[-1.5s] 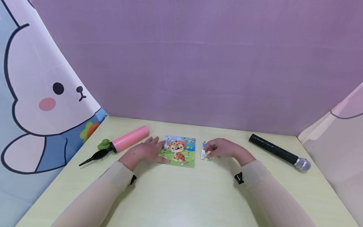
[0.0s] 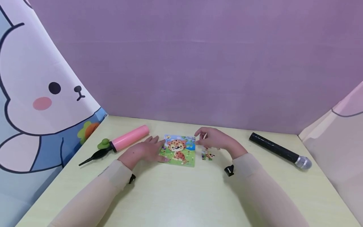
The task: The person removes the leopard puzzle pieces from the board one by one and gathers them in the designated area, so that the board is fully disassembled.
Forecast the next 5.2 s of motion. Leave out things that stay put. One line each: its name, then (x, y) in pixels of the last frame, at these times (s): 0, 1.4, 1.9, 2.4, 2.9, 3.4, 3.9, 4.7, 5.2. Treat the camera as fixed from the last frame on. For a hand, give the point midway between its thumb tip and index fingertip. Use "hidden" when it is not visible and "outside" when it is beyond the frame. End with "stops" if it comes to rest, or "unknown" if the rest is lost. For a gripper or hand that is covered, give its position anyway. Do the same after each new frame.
leopard face center puzzle piece: (177, 149) (177, 149) (177, 147) (176, 147) (177, 146) (177, 143) (183, 142) (218, 139) (223, 155)
small thin white pick: (205, 136) hidden hidden hidden hidden hidden (190, 135) (225, 134) hidden
right hand: (194, 140) (176, 147) (176, 147) (177, 146) (177, 146) (176, 143) (183, 136) (218, 136) (224, 149)

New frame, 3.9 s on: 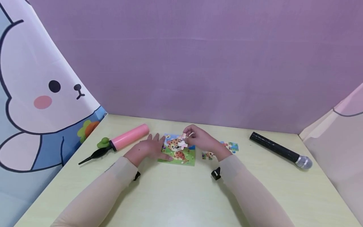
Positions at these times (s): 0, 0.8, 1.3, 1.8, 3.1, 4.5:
leopard face center puzzle piece: (183, 143) (218, 140) (222, 155) stops
small thin white pick: (190, 135) (224, 135) hidden hidden hidden hidden
right hand: (183, 136) (217, 137) (223, 150) (222, 150) (189, 145) (184, 148)

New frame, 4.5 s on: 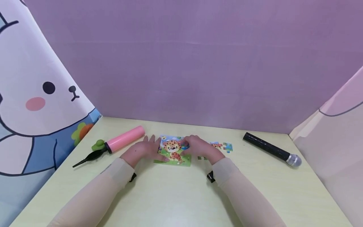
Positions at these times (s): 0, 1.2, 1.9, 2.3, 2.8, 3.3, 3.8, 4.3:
green and blue puzzle edge piece: (185, 151) (185, 150) (185, 150) (186, 148) (204, 141) (226, 147) (229, 155) (229, 157)
small thin white pick: hidden hidden hidden (186, 139) (210, 134) (229, 140) (233, 147) (234, 148)
right hand: (179, 150) (179, 149) (179, 147) (182, 144) (201, 136) (220, 144) (224, 152) (225, 155)

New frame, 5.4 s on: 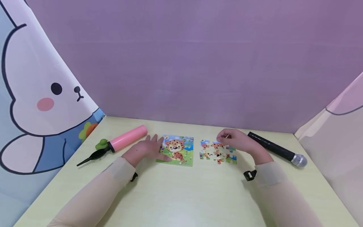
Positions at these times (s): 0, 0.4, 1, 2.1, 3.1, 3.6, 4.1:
small thin white pick: (227, 136) (199, 138) hidden hidden hidden hidden hidden
right hand: (217, 141) (189, 141) (164, 147) (164, 157) (163, 155) (164, 154) (164, 151)

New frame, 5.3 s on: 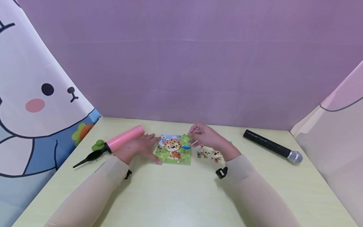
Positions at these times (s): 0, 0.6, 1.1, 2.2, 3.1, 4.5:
green corner puzzle piece: (186, 140) (203, 158) (203, 164) stops
small thin white pick: (195, 143) (209, 156) hidden (202, 136) (185, 137) hidden
right hand: (188, 135) (202, 150) (204, 157) (198, 137) (176, 139) (169, 157)

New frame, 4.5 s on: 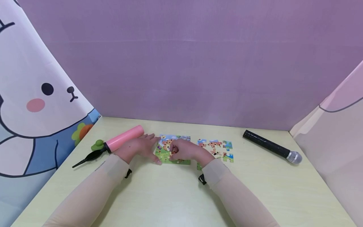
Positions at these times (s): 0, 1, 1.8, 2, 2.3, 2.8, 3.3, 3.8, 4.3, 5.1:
leopard paws puzzle piece: (174, 160) (174, 160) (174, 158) (176, 156) (186, 145) (203, 147) (215, 165) (217, 167) stops
small thin white pick: hidden hidden hidden hidden (187, 138) (207, 139) (220, 153) (221, 156) (221, 153) (212, 140)
right hand: (169, 157) (168, 156) (170, 152) (172, 149) (183, 141) (202, 144) (212, 162) (215, 166) (214, 160) (202, 145)

